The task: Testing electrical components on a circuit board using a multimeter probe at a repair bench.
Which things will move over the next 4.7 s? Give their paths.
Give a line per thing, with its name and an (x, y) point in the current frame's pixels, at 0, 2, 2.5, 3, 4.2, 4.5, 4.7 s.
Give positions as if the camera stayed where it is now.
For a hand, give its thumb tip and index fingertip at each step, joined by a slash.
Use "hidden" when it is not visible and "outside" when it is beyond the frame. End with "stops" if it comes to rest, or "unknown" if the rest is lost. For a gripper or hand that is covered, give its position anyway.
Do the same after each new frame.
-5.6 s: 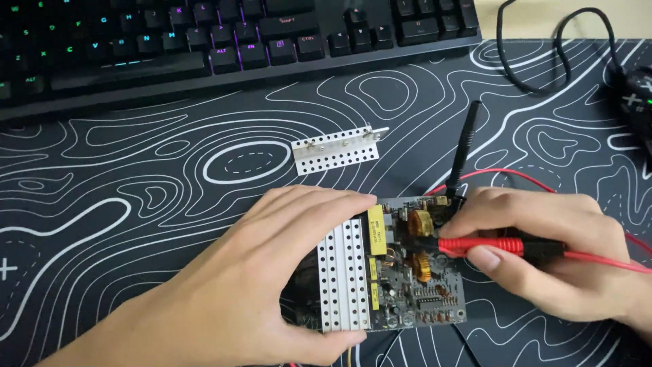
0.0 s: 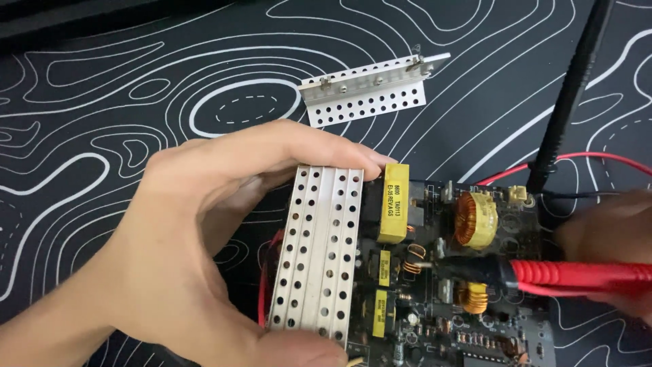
red multimeter probe: hidden hidden (544, 258) (567, 334) (499, 330) (538, 343) (583, 266)
circuit board with yellow components: (402, 275) (390, 255) (418, 261) (481, 259) (481, 259) (481, 259) (479, 302)
small perforated aluminum heatsink: (367, 90) (377, 75) (381, 70) stops
left hand: outside/(390, 211) (366, 352)/(371, 209) (374, 363)/(395, 182) (543, 345)/(514, 332) (538, 352)/(436, 323) outside/(468, 301) outside/(454, 178)

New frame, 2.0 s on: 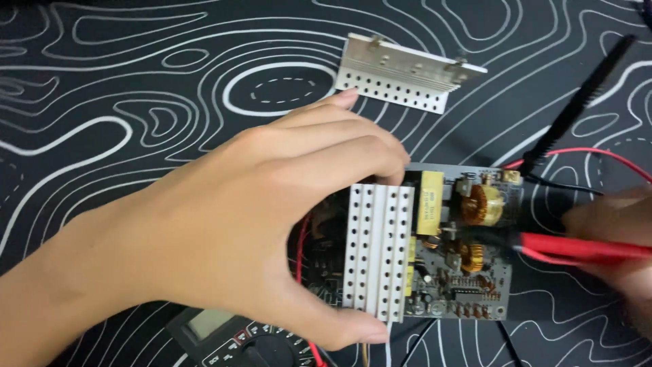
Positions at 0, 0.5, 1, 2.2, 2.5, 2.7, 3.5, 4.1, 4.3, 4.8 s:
red multimeter probe: hidden (540, 261) (576, 324) (508, 322) (548, 333) (584, 265) (591, 261) stops
circuit board with yellow components: (413, 245) (441, 251) (517, 245) (517, 245) (517, 245) (510, 287) (448, 254) stops
left hand: (376, 342)/(391, 201) (385, 352)/(421, 174) (561, 331)/(532, 320) (554, 339)/(448, 314) outside/(482, 293) outside/(475, 175) (423, 354)/(431, 160) (421, 345)/(429, 163) (427, 359)/(432, 164) (428, 350)/(433, 162)

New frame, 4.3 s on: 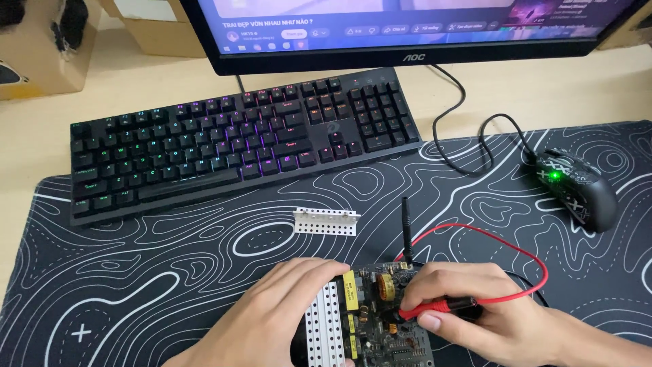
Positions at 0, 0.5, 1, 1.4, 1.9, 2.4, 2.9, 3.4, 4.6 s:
red multimeter probe: (432, 308) (431, 309) (431, 310) (431, 300) (428, 302) (428, 302) (429, 301) (430, 302) (455, 268)
left hand: outside/(350, 268) outside/(350, 267) outside/(350, 268) (354, 366)/(348, 267) outside/(349, 265) (355, 366)/(349, 266) (354, 366)/(349, 266) (354, 365)/(351, 268) outside/(351, 267)
right hand: (421, 317)/(407, 313) (420, 319)/(406, 314) (420, 320)/(404, 314) (421, 312)/(402, 299) (418, 314)/(400, 302) (419, 314)/(400, 302) (420, 314)/(401, 302) (421, 315)/(402, 303) (443, 273)/(427, 268)

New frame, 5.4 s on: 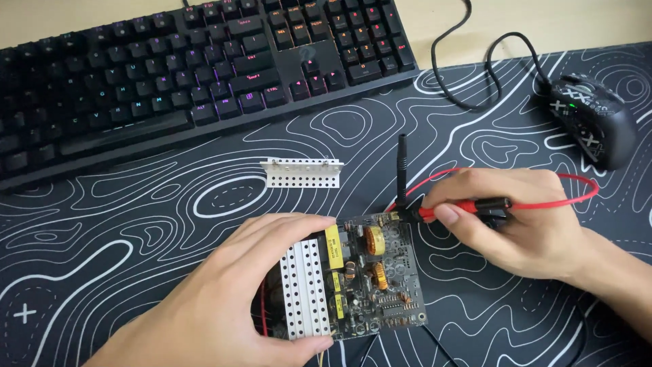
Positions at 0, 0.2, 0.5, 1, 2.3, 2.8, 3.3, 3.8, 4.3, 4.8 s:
red multimeter probe: (456, 209) (459, 206) (459, 207) (460, 204) (455, 219) (454, 224) (461, 223) (459, 227) stops
left hand: (321, 346)/(333, 223) (321, 347)/(334, 223) (322, 347)/(334, 223) (323, 345)/(333, 222) (336, 361)/(336, 213) (335, 360)/(337, 217) (338, 351)/(336, 219) stops
right hand: (442, 210)/(430, 208) (443, 206)/(433, 206) (443, 207)/(432, 205) (445, 201)/(432, 204) (439, 218)/(435, 230) (439, 221)/(435, 234) (446, 219)/(441, 236) (439, 223)/(435, 240) stops

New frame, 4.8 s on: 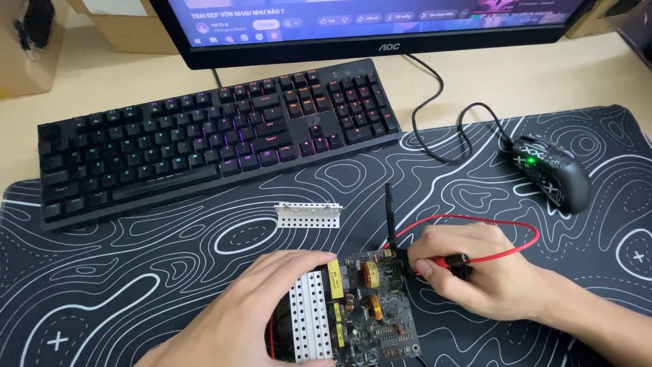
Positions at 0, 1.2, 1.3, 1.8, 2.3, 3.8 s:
red multimeter probe: (438, 263) (440, 262) (440, 262) (438, 274) (434, 273) (393, 297)
left hand: outside/(335, 256) outside/(335, 256) outside/(335, 256) outside/(334, 256) outside/(337, 259) outside/(349, 265)
right hand: (422, 259)/(421, 274) (423, 259)/(421, 273) (424, 259)/(421, 274) (420, 273)/(417, 281) (416, 275)/(413, 283) (398, 309)/(382, 295)

